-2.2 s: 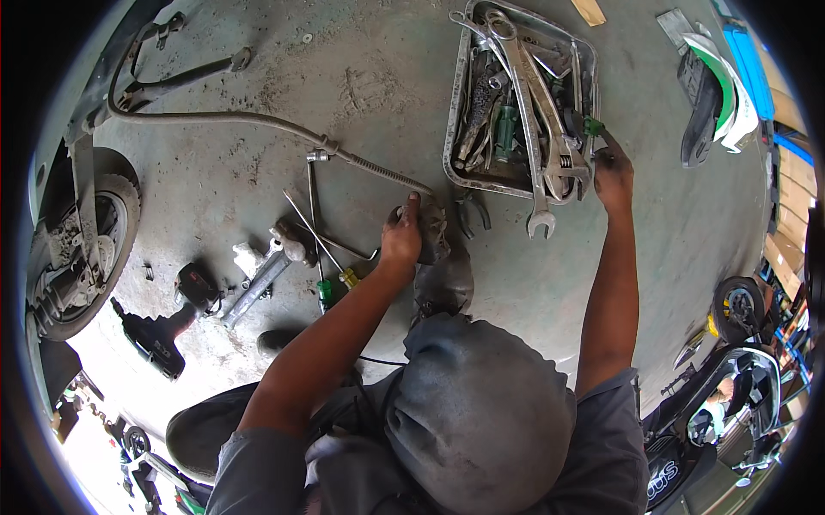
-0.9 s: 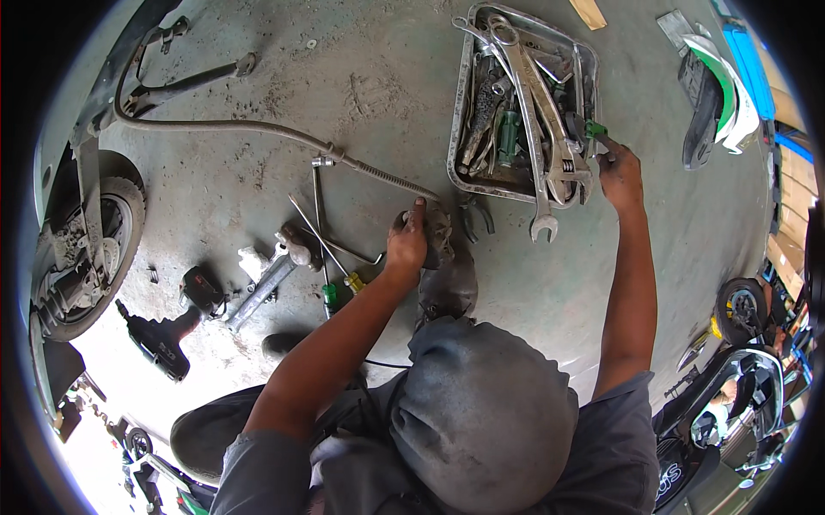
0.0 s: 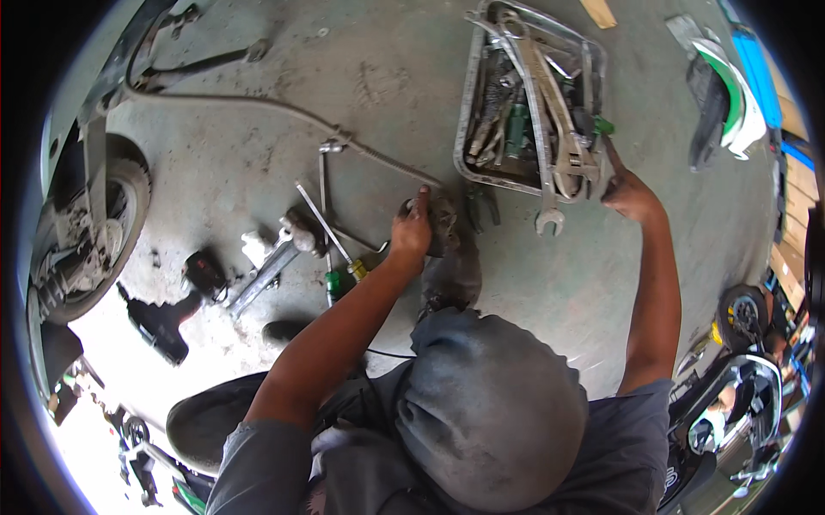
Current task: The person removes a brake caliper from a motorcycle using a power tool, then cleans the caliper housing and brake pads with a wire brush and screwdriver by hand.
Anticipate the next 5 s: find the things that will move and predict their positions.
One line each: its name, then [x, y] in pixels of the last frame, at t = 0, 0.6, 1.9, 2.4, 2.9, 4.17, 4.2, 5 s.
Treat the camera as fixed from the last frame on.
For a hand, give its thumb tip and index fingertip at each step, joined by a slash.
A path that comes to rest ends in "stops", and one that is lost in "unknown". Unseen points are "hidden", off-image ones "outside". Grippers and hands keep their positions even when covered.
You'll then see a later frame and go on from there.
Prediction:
brake caliper with hose: [442, 221] [432, 222] [421, 201] [424, 196] [425, 185] [427, 375] [422, 370] [440, 380]
long silver hex key: hidden [492, 231] [430, 220] hidden hidden [268, 91] [262, 95] hidden
locking pliers with rough welded handle: [490, 109] [490, 109] [490, 109] [490, 109] [490, 109] [548, 68] [562, 53] hidden
left hand: [428, 223]/[411, 191] [443, 240]/[401, 195] [415, 193]/[396, 180] [427, 229]/[440, 201] [429, 225]/[438, 207] [397, 332]/[448, 283] [399, 327]/[448, 274] [491, 372]/[470, 288]
right hand: [608, 201]/[605, 146] [511, 239]/[512, 230] [440, 227]/[434, 218] [439, 255]/[423, 249] [441, 246]/[429, 231] [551, 134]/[543, 125] [560, 131]/[553, 116] unknown

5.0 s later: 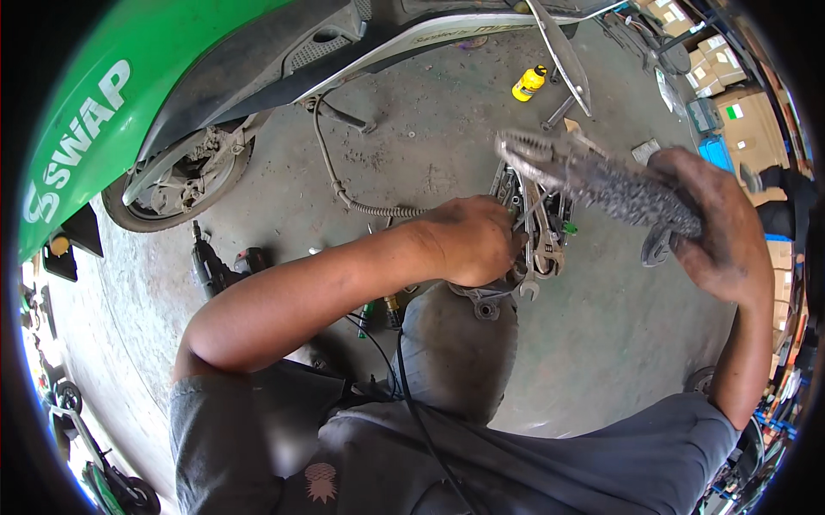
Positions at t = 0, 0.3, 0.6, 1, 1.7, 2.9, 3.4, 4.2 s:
brake caliper with hose: [492, 283] [497, 285] [497, 286] [500, 286] [508, 279] [503, 271] [351, 241] [440, 283]
long silver hex key: hidden hidden hidden hidden hidden hidden [262, 202] [319, 289]
locking pliers with rough welded handle: [596, 183] [576, 194] [576, 190] [594, 178] [571, 192] [548, 182] [519, 252] hidden
left hand: [519, 257]/[508, 244] [525, 248]/[500, 249] [525, 251]/[503, 245] [521, 249]/[503, 247] [503, 252]/[495, 236] [498, 246]/[494, 233] [340, 195]/[365, 187] [418, 277]/[435, 235]
right hand: [701, 237]/[681, 150] [690, 228]/[659, 145] [684, 219]/[671, 134] [703, 207]/[676, 123] [665, 232]/[628, 148] [671, 221]/[648, 118] [530, 293]/[535, 268] [474, 271]/[480, 260]

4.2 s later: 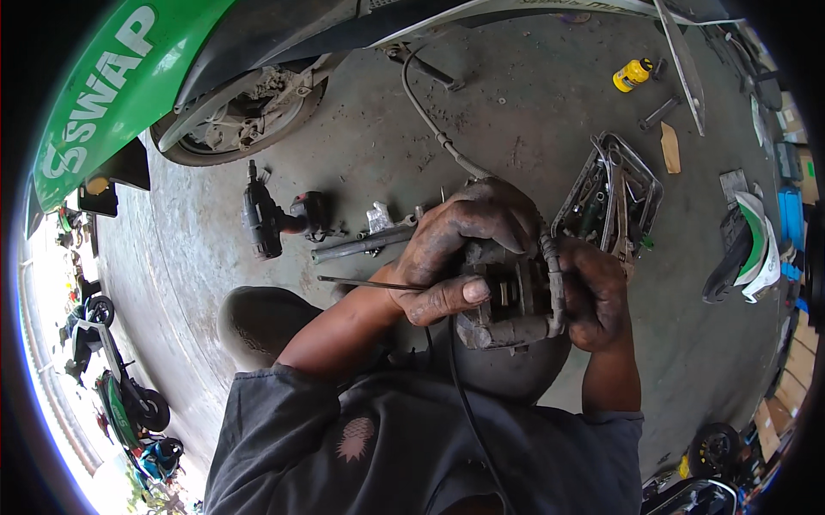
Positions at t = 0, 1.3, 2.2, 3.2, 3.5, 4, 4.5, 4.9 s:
brake caliper with hose: [509, 296] [528, 221] [429, 261] [474, 246] [495, 233] [487, 228] [482, 228] [485, 252]
long silver hex key: [367, 283] hidden [457, 251] hidden hidden hidden hidden hidden
locking pliers with rough welded handle: hidden [545, 258] [520, 231] stops
metal caliper bracket: hidden hidden hidden [479, 247] [490, 219] [472, 209] [467, 245] [446, 219]
worn brake pads: [505, 286] hidden hidden [468, 257] [493, 245] [486, 237] [483, 245] [431, 221]
left hand: [488, 294]/[518, 242] [534, 223]/[533, 208] [421, 237]/[433, 242] [462, 220]/[474, 221] [471, 215]/[480, 227] [472, 206]/[475, 228] [464, 238]/[463, 245] [443, 216]/[449, 212]
right hand: [548, 287]/[556, 273] [494, 240]/[505, 226] [467, 270]/[477, 251] [488, 271]/[493, 238] [505, 256]/[511, 220] [495, 254]/[487, 232] [493, 246]/[498, 226] [493, 237]/[493, 225]

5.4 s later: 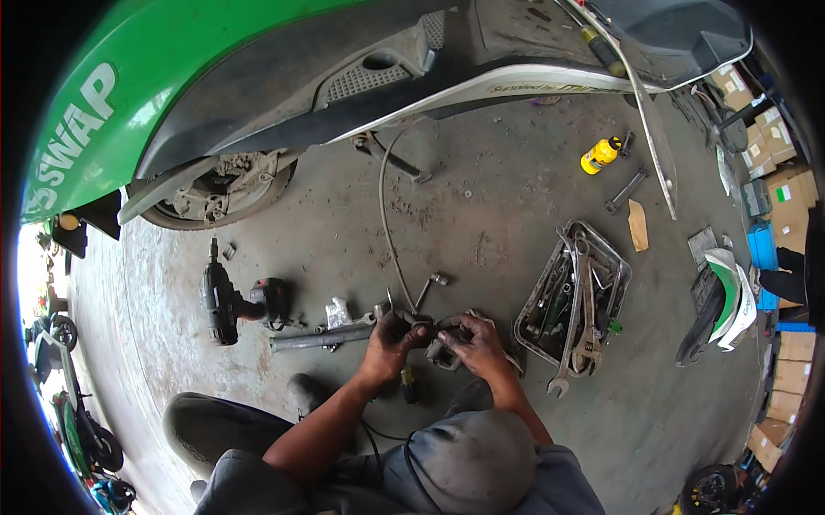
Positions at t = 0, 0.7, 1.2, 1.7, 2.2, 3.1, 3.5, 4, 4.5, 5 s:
metal caliper bracket: [428, 330] [449, 345] [509, 340] [481, 329] [497, 280] [470, 321] [479, 328] [465, 331] [451, 334] [445, 343]
worn brake pads: [412, 324] [430, 340] [468, 245] hidden hidden hidden hidden hidden hidden hidden
new black brake pads: [338, 313] [338, 313] [338, 313] [338, 313] [338, 313] [415, 310] [445, 318] [435, 335] [420, 332] hidden
small clear plastic wrapper: [338, 313] [338, 313] [338, 313] [338, 313] [338, 313] [415, 310] [445, 318] [435, 335] [420, 332] hidden
left hand: [425, 331]/[422, 324] [440, 353]/[435, 349] [486, 244]/[477, 231] unknown
right hand: [443, 337]/[447, 327] [459, 353]/[461, 344] [505, 333]/[507, 330] [490, 331]/[493, 318] [489, 280]/[492, 272] [464, 316]/[464, 302] [457, 328]/[463, 321] [437, 350]/[443, 344] [473, 335]/[479, 325] [437, 341]/[442, 332]

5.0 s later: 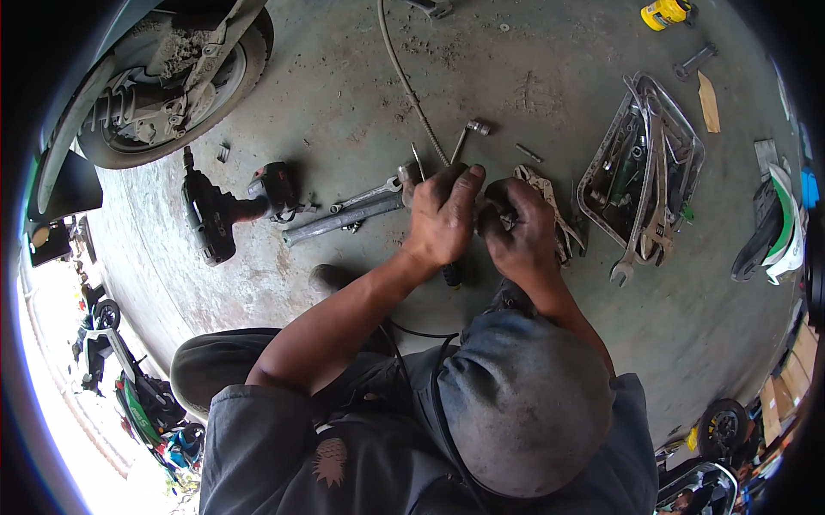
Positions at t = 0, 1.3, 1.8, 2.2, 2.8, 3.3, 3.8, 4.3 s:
metal caliper bracket: [494, 212] [487, 212] [520, 211] [508, 200] [513, 200] [539, 208] [527, 189] [634, 208]
new black brake pads: hidden hidden hidden [481, 181] hidden hidden hidden [94, 190]
left hand: [473, 185]/[472, 176] [465, 193]/[480, 142] [508, 226]/[496, 220] [480, 150]/[465, 159] [489, 126]/[473, 141] [524, 151]/[515, 146] [480, 126]/[477, 135] [111, 158]/[101, 165]
right hand: [482, 211]/[489, 198] [499, 222]/[488, 196] [530, 200]/[532, 184] [491, 210]/[500, 183] [493, 204]/[508, 179] [509, 206]/[524, 192] [518, 193]/[525, 169] [656, 190]/[664, 167]

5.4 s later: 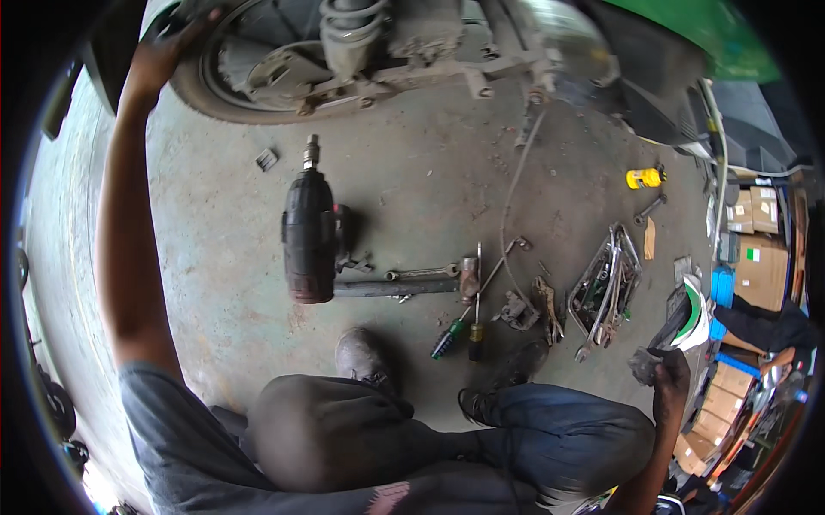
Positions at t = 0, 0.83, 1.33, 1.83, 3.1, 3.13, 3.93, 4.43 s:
metal caliper bracket: [647, 366] [589, 296] [542, 305] [503, 312] [545, 311] [544, 311] [555, 268] [559, 271]
new black brake pads: hidden [586, 285] [556, 263] [502, 219] [572, 282] stops
small clear plastic wrapper: hidden [592, 290] [549, 249] [509, 214] [515, 239] stops
left hand: [190, 37]/[183, 20] [600, 266]/[587, 275] [565, 247]/[576, 251] [504, 207]/[503, 212] [558, 303]/[550, 280] [557, 301]/[548, 280] [562, 279]/[554, 268] [563, 281]/[557, 266]
right hand: [657, 363]/[659, 359] [581, 308]/[595, 275] [570, 299]/[575, 281] [506, 324]/[510, 301] [580, 289]/[574, 275] [581, 288]/[575, 274] [589, 293]/[582, 280] [579, 294]/[576, 282]

